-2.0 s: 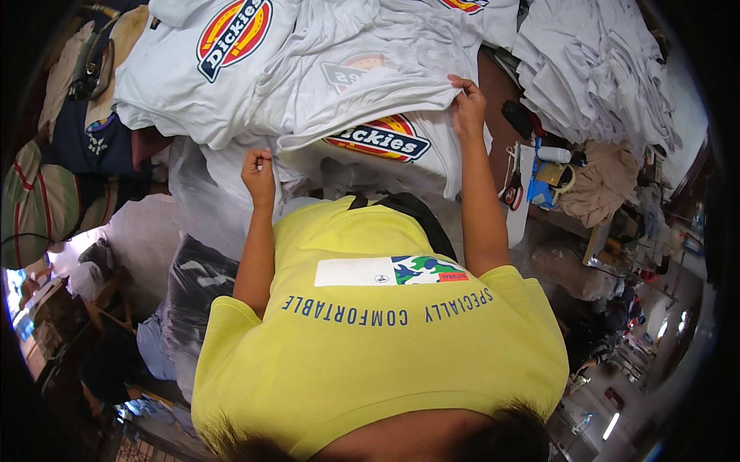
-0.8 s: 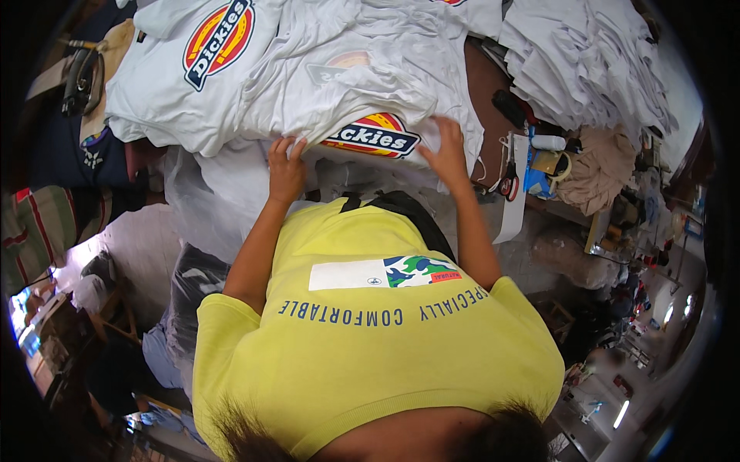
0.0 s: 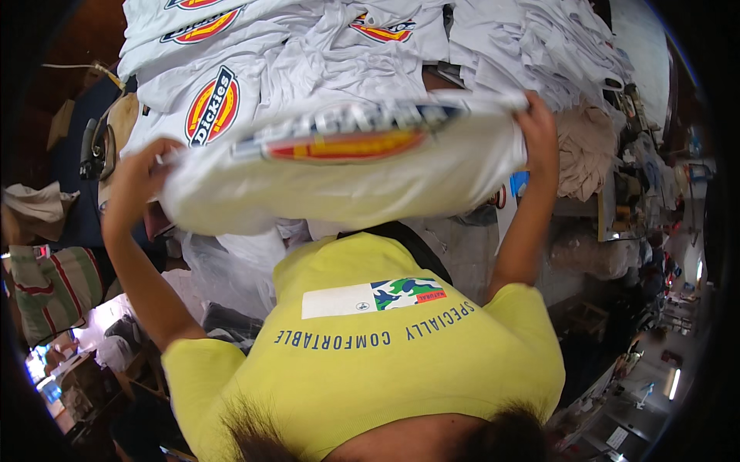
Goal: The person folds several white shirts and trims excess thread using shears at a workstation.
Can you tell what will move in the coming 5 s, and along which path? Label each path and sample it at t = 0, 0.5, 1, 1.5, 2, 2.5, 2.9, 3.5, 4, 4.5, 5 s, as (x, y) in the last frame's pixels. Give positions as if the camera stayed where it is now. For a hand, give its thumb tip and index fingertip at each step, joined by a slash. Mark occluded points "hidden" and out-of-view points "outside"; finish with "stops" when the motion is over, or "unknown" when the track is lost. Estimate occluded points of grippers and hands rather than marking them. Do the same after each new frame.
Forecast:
white Dickies logo shirt: (347, 156) (364, 4) (350, 114) (340, 118) (353, 121) (361, 134) (365, 181) (393, 111) (361, 151) (372, 182) (376, 187)
left hand: (165, 155)/(174, 132) (143, 55)/(141, 37) (250, 145)/(237, 136) (231, 128)/(226, 115) (235, 142)/(237, 132) (211, 202)/(214, 192) (145, 235)/(142, 220) (63, 130)/(54, 116) (189, 211)/(193, 200) (168, 248)/(164, 243) (127, 207)/(139, 206)
right hand: (524, 110)/(519, 96) (562, 69)/(562, 63) (448, 150)/(451, 143) (412, 186)/(410, 172) (461, 145)/(464, 133) (501, 174)/(494, 169) (570, 211)/(561, 200) (645, 103)/(638, 91) (535, 195)/(533, 189) (572, 233)/(562, 231) (580, 189)/(571, 182)

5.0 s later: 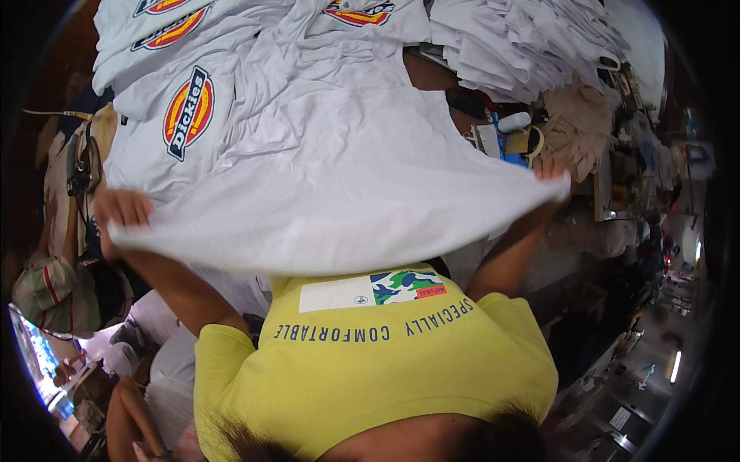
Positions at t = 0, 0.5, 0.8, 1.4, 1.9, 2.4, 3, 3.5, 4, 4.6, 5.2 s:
white Dickies logo shirt: (341, 191) (340, 121) (331, 125) (170, 109) hidden outside stops
inside-out white Dickies logo shirt: (342, 138) (342, 138) (342, 138) (342, 138) (342, 138) (342, 138) (329, 123) (331, 122) (324, 159) (323, 162) (340, 143)
left hand: (105, 230)/(117, 227) (201, 118)/(212, 118) (200, 120)/(183, 88) (52, 137)/(53, 115) unknown
right hand: (571, 171)/(561, 163) (472, 135)/(472, 121) (488, 146)/(489, 109) (488, 10)/outside unknown

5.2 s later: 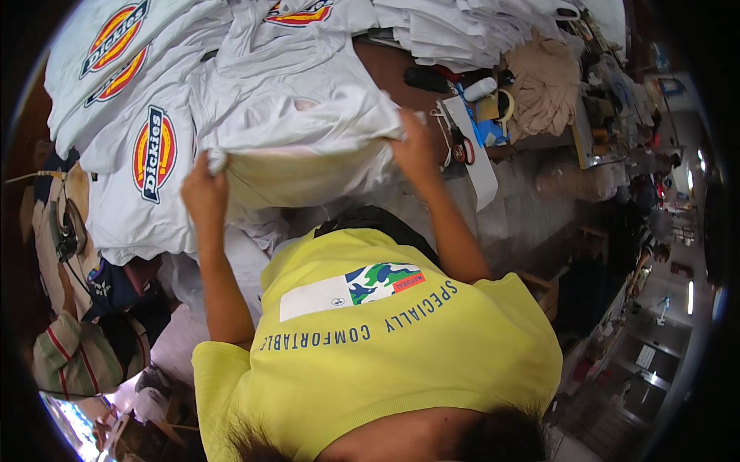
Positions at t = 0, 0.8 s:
inside-out white Dickies logo shirt: (303, 150) (284, 107)
left hand: (227, 155)/(211, 148) (190, 163)/(185, 166)
right hand: (381, 130)/(395, 109) (379, 114)/(381, 112)

